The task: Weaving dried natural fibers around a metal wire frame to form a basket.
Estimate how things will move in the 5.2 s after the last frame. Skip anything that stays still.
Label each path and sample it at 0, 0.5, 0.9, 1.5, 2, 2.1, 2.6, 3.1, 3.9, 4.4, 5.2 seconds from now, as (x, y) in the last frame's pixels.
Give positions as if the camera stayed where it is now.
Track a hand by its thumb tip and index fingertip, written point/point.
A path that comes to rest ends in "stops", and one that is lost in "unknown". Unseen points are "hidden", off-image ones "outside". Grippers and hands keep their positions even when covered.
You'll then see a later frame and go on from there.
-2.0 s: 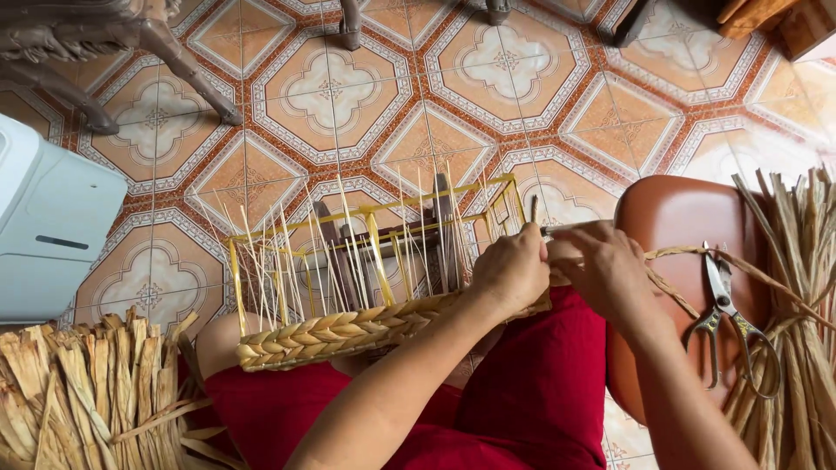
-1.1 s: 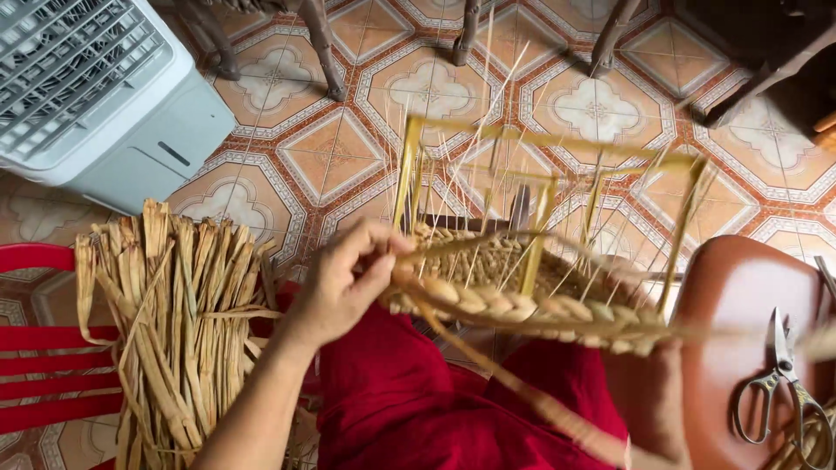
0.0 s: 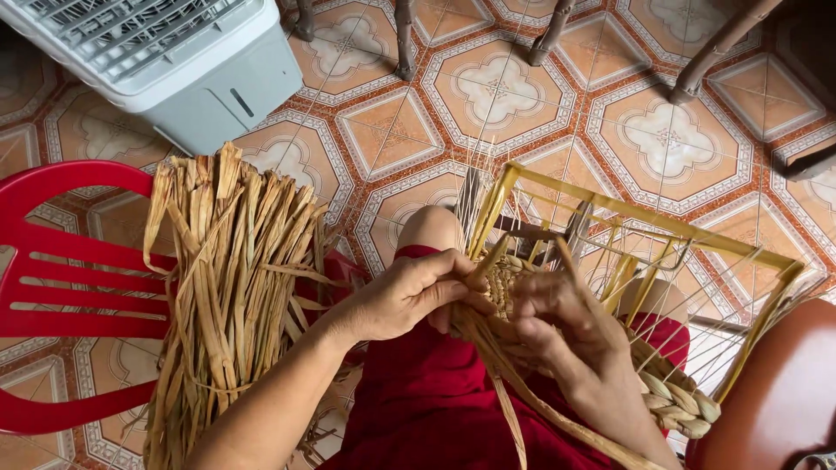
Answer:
left hand: (468, 291)/(480, 286) (504, 317)/(516, 300) (490, 281)/(489, 285) (493, 286)/(493, 279) (514, 314)/(509, 309) (517, 316)/(512, 305) (505, 312)/(516, 299) (510, 318)/(513, 303) (524, 324)/(538, 313) (500, 285)/(489, 264) (527, 313)/(526, 309)
right hand: (532, 325)/(523, 315) (557, 357)/(568, 310) (539, 394)/(550, 339) (549, 403)/(535, 377) (653, 368)/(667, 359) (601, 367)/(599, 344) (552, 321)/(550, 300) (555, 316)/(548, 302) (575, 366)/(596, 334) (552, 411)/(531, 370) (553, 354)/(552, 340)

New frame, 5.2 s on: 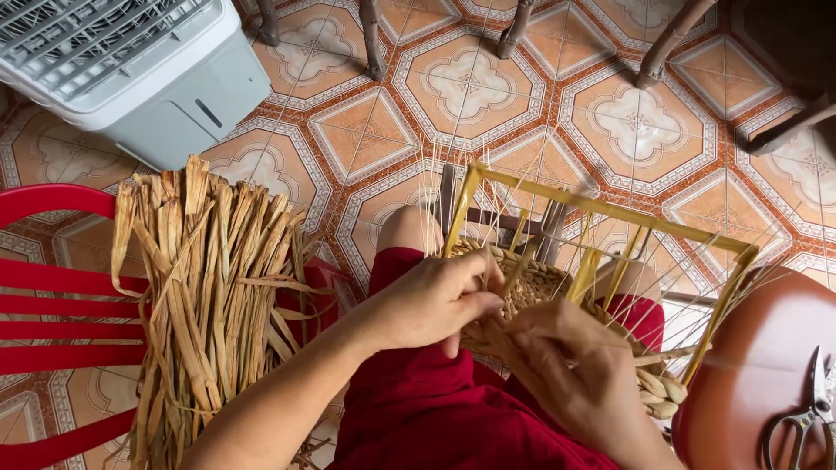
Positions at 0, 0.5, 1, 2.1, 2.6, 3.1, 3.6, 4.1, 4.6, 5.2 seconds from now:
left hand: (497, 302)/(496, 299) (503, 298)/(495, 292) (488, 310)/(502, 273) (531, 305)/(534, 306) (540, 315)/(528, 315) (570, 344)/(553, 303) (564, 348)/(551, 347) (544, 313)/(537, 316) (538, 334)/(535, 315) (499, 373)/(505, 315)
right hand: (524, 339)/(522, 326) (579, 364)/(574, 340) (669, 465)/(676, 424) (637, 355)/(599, 343) (612, 378)/(625, 357) (572, 396)/(592, 347) (624, 362)/(639, 343) (606, 341)/(593, 310) (599, 351)/(594, 336) (712, 352)/(710, 328)

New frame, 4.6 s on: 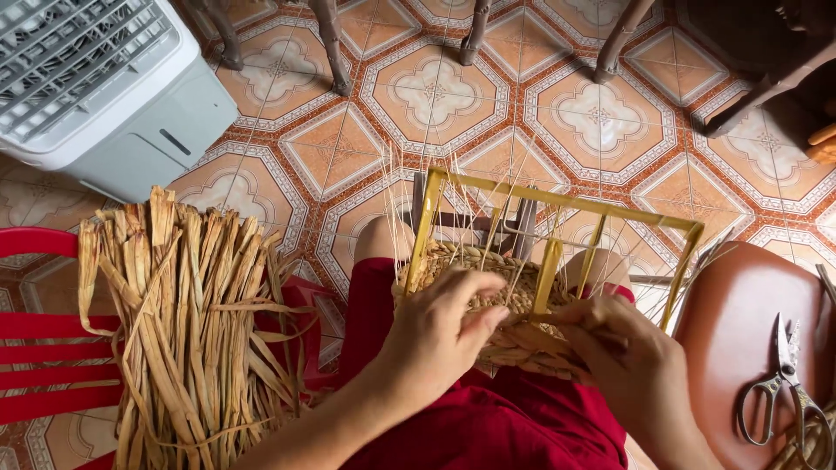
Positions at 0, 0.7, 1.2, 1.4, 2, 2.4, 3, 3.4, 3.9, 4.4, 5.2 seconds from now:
woven basket with yellow wire frame: (538, 274) (550, 290) (548, 276) (548, 271) (547, 259) (537, 290) (537, 290) (537, 290) (537, 290) (537, 284) (539, 283)
pair of dried fiber strips: hidden hidden hidden (191, 280) (179, 240) (424, 313) (483, 342) (484, 343) (548, 343) (606, 367) (713, 411)
left hand: (507, 322)/(502, 304) (469, 364)/(467, 306) (217, 291)/(206, 299) (223, 288)/(214, 297) (172, 245)/(182, 239) (363, 325)/(387, 324) (427, 351)/(443, 345) (454, 376)/(461, 329) (546, 375)/(548, 356) (551, 365)/(554, 337) (520, 314)/(521, 309)
right hand: (569, 333)/(563, 318) (686, 322)/(683, 300) unknown

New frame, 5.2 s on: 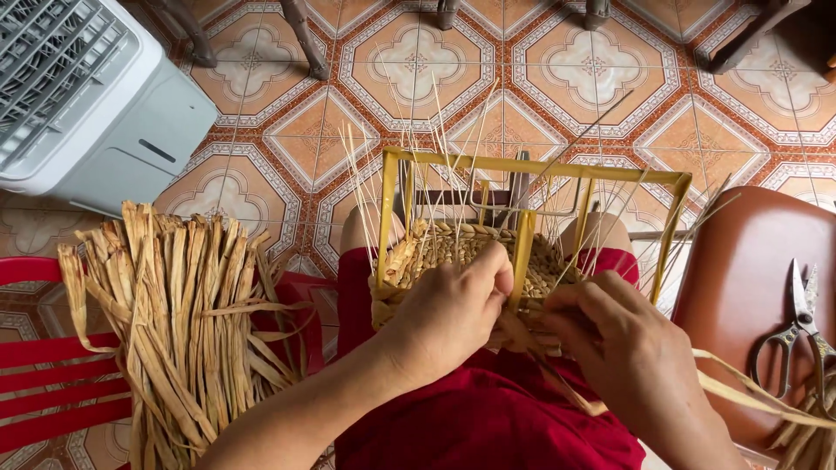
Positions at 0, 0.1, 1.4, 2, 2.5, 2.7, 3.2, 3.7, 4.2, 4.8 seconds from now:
pair of dried fiber strips: (699, 372) (698, 372) (633, 347) (612, 315) (577, 389) (589, 400) (576, 383) (584, 352) (659, 390) (631, 355)
left hand: (500, 292)/(498, 287) (501, 289)/(497, 280) (510, 351)/(544, 302) (523, 340)/(525, 315) (526, 321)/(548, 314) (563, 352)/(566, 315) (535, 313)/(521, 317) (559, 353)/(556, 332) (541, 345)/(542, 326) (559, 332)/(564, 329)
right hand: (549, 326)/(552, 303) (545, 323)/(546, 303) (597, 395)/(585, 360) (562, 322)/(558, 293) (593, 368)/(597, 307) (610, 357)/(626, 310) (621, 356)/(626, 336) (604, 374)/(599, 334) (576, 332)/(565, 306) (622, 353)/(634, 315)

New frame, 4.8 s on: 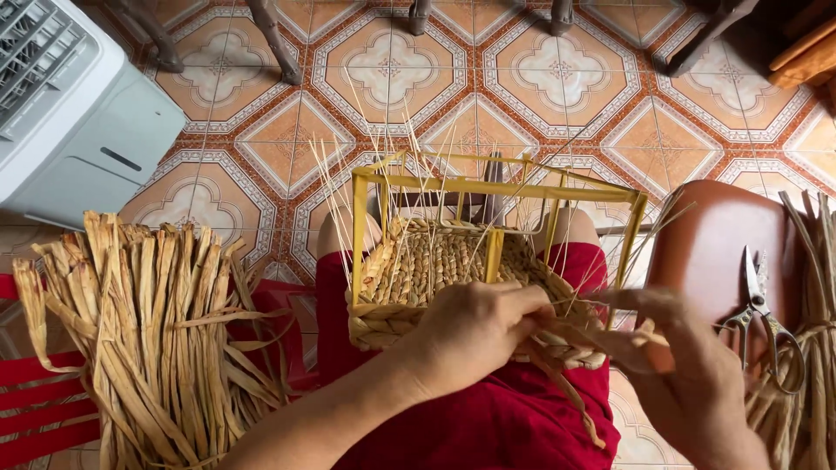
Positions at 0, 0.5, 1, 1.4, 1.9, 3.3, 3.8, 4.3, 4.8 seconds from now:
pair of dried fiber strips: (607, 342) (583, 342) (593, 333) (613, 332) (638, 330) (585, 355) (684, 313) (689, 343) (694, 296)
left hand: (539, 323)/(543, 320) (545, 312)/(543, 311) (531, 306)/(512, 276) (565, 335)/(558, 317) (551, 331)/(559, 312) (574, 313)/(570, 307) (582, 334)/(561, 328) (571, 339)/(572, 325) (569, 318)/(567, 319)
right hand: (599, 340)/(610, 303) (606, 368)/(612, 324) (568, 388)/(594, 339) (578, 353)/(571, 325) (601, 318)/(598, 306) (623, 385)/(606, 357) (591, 378)/(606, 345) (603, 345)/(598, 306) (630, 348)/(631, 309)

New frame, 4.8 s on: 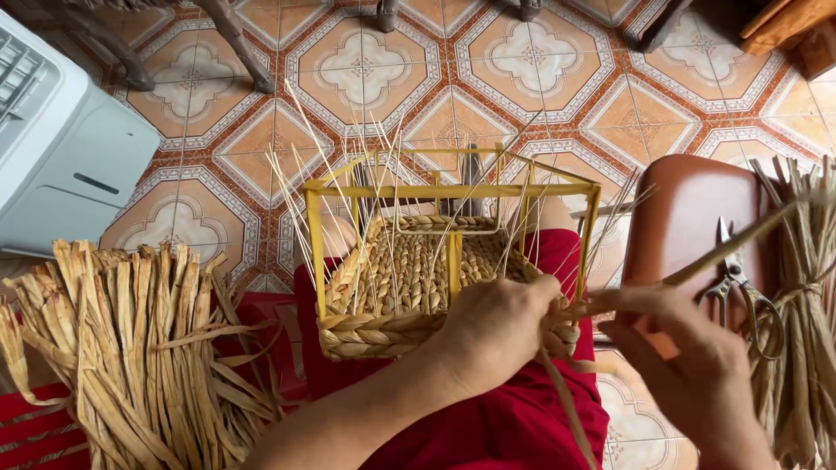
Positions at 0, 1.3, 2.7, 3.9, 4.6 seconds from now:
woven basket with yellow wire frame: (448, 261) (447, 264) (447, 263) (473, 135) (458, 223)
pair of dried fiber strips: (666, 281) (650, 309) (634, 298) (486, 143) (395, 297)
left hand: (548, 312)/(547, 312) (580, 340)/(566, 318) (558, 317)/(567, 294) (306, 158)/(277, 149) (327, 288)/(321, 276)
right hand: (606, 338)/(606, 299) (649, 352)/(633, 330) (695, 322)/(634, 317) (685, 204)/(650, 179) (573, 266)/(599, 228)

